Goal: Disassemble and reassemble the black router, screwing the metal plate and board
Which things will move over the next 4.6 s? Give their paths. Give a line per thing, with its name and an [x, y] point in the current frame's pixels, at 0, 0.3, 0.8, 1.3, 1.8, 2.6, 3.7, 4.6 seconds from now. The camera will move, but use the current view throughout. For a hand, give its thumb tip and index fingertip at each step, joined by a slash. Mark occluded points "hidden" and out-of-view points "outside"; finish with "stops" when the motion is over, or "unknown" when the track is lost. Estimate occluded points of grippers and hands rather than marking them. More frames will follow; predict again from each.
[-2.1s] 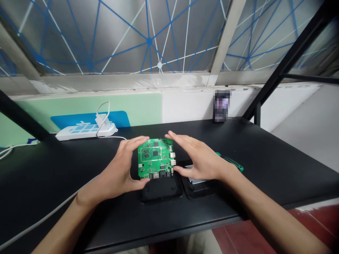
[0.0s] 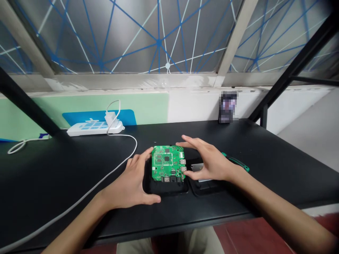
green circuit board: [168, 164] [169, 165] [167, 165] [166, 170] [166, 172] [166, 175] [166, 176] [163, 174]
left hand: [158, 197]/[154, 146] [157, 196]/[153, 147] [158, 195]/[154, 147] [157, 196]/[155, 152] [156, 194]/[154, 157] [157, 196]/[158, 160] [156, 196]/[158, 165] [154, 194]/[156, 164]
right hand: [186, 170]/[182, 135] [187, 173]/[185, 136] [185, 175]/[188, 137] [185, 180]/[182, 142] [184, 180]/[179, 145] [184, 182]/[175, 152] [183, 178]/[173, 159] [199, 165]/[192, 141]

